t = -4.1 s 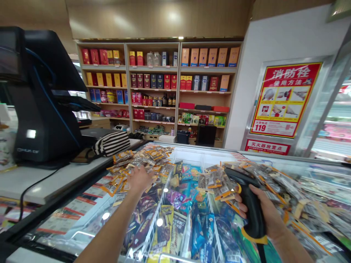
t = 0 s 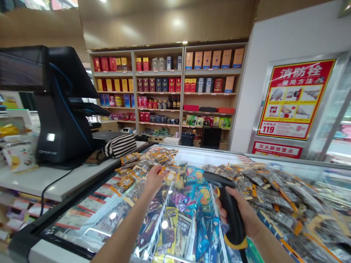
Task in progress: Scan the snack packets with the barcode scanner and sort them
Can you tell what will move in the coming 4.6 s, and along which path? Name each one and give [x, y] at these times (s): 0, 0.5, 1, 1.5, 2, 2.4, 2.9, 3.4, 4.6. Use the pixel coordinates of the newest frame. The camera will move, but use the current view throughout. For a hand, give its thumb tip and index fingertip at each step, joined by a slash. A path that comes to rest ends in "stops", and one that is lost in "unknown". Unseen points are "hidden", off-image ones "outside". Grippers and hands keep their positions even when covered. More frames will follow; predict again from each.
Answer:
black and yellow barcode scanner: [229, 205] [229, 205] [217, 209] [217, 211] [222, 212] [257, 195] [268, 194] [243, 201] [234, 203]
orange-edged snack packet: [169, 174] [180, 183] [172, 175] [170, 173] [173, 173] [180, 174] [230, 184] [219, 187] hidden
left hand: [168, 172]/[166, 171] [179, 183]/[176, 180] [174, 174]/[174, 174] [170, 170]/[172, 169] [171, 170]/[173, 168] [182, 173]/[184, 172] [225, 179]/[224, 176] [181, 178]/[179, 174] [179, 173]/[181, 173]
right hand: [224, 189]/[217, 195] [225, 188]/[217, 193] [213, 199]/[208, 207] [212, 199]/[207, 207] [215, 196]/[210, 205] [252, 181]/[247, 184] [263, 181]/[257, 182] [237, 186]/[231, 190] [231, 187]/[223, 191]

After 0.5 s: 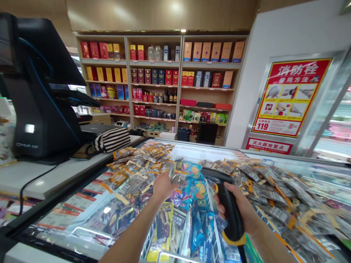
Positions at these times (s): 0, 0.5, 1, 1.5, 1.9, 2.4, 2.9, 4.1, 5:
black and yellow barcode scanner: [227, 202] [215, 205] [215, 208] [219, 209] [255, 191] [265, 189] [240, 197] [232, 199] [266, 188]
orange-edged snack packet: [177, 179] [168, 171] [166, 169] [169, 168] [177, 170] [228, 180] [217, 183] hidden hidden
orange-edged snack packet: hidden hidden hidden hidden hidden hidden [179, 169] [179, 168] [204, 178]
left hand: [174, 178]/[172, 175] [170, 169]/[170, 169] [166, 165]/[168, 164] [166, 165]/[169, 164] [178, 169]/[180, 168] [222, 175]/[221, 171] [177, 174]/[175, 169] [175, 169]/[178, 168] unknown
right hand: [223, 184]/[215, 189] [210, 196]/[205, 204] [209, 195]/[205, 203] [213, 193]/[207, 201] [250, 177]/[245, 180] [261, 177]/[255, 178] [236, 182]/[228, 186] [230, 183]/[221, 188] [269, 177]/[255, 175]

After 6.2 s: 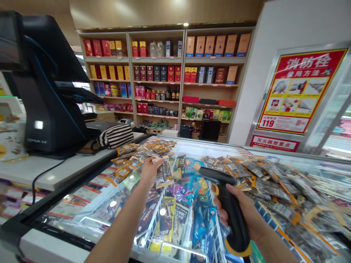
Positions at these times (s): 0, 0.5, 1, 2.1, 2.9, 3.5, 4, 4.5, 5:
black and yellow barcode scanner: [230, 205] [222, 209] [252, 190] [237, 202] [230, 208] [264, 189] [255, 194] [239, 200] [234, 202]
clear snack packet with beige edges: [163, 172] [177, 176] [182, 179] hidden hidden hidden hidden hidden hidden
clear snack packet with beige edges: hidden hidden hidden [168, 176] [169, 174] [199, 153] [210, 160] hidden hidden
left hand: [157, 158]/[158, 157] [170, 160]/[173, 160] [174, 161]/[176, 160] [163, 165]/[163, 167] [164, 160]/[166, 160] [195, 154]/[194, 153] [174, 160]/[171, 156] [161, 167]/[159, 165] [170, 163]/[172, 160]
right hand: [225, 187]/[214, 191] [218, 189]/[208, 195] [249, 176]/[240, 179] [230, 183]/[220, 188] [222, 190]/[215, 195] [262, 175]/[251, 175] [251, 178]/[241, 181] [234, 184]/[224, 185] [228, 185]/[219, 191]

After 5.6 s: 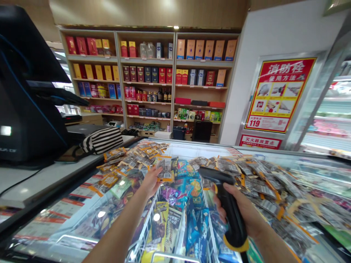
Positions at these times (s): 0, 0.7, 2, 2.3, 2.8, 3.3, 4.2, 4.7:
black and yellow barcode scanner: [228, 202] [260, 187] [223, 209] [250, 191] [267, 187] [253, 189] [221, 211] [220, 211]
orange-edged snack packet: [165, 169] [202, 165] [201, 164] [201, 164] hidden hidden hidden hidden
orange-edged snack packet: hidden [158, 167] [167, 169] [177, 169] [205, 171] [201, 174] hidden hidden
clear snack packet with beige edges: hidden hidden hidden hidden hidden [150, 167] [170, 189] [164, 170]
left hand: [163, 165]/[167, 164] [204, 173]/[199, 167] [161, 163]/[167, 165] [177, 165]/[179, 166] [204, 169]/[199, 163] [158, 172]/[154, 169] [168, 179]/[166, 178] [161, 166]/[160, 167]
right hand: [223, 185]/[215, 189] [258, 175]/[250, 175] [219, 190]/[211, 197] [248, 177]/[239, 179] [264, 176]/[257, 176] [250, 178]/[243, 179] [214, 193]/[208, 203] [214, 196]/[207, 203]

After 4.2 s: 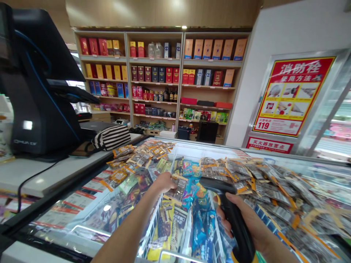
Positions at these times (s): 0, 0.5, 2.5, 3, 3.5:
black and yellow barcode scanner: [232, 213] [232, 213] hidden hidden [245, 199]
clear snack packet with beige edges: [177, 188] [172, 169] hidden hidden hidden
small orange snack packet: hidden hidden [170, 144] [171, 144] [175, 163]
beige snack packet with large black character: hidden hidden [166, 169] [166, 193] [166, 193]
heap of orange and beige snack packets: [138, 158] [138, 158] [128, 173] [125, 175] [125, 175]
left hand: [175, 178]/[173, 177] [168, 165]/[167, 165] [164, 165]/[163, 163] [176, 152]/[175, 149] [176, 165]/[175, 162]

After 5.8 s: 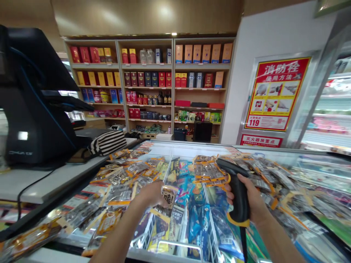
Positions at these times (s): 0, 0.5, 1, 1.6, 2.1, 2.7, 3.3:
black and yellow barcode scanner: [239, 189] [231, 195] [221, 204] [222, 202] [249, 187] [269, 186] [253, 192]
beige snack packet with large black character: [168, 196] [166, 172] [170, 170] [172, 172] [184, 179] [196, 179] hidden
left hand: [165, 203]/[165, 189] [167, 164]/[174, 169] [165, 167]/[170, 165] [166, 165]/[169, 164] [178, 169]/[179, 169] [196, 180]/[194, 173] [152, 162]/[154, 162]
right hand: [235, 176]/[228, 179] [228, 180]/[218, 185] [216, 187]/[206, 192] [217, 187]/[211, 196] [247, 175]/[239, 177] [270, 179]/[261, 177] [251, 182]/[243, 182]

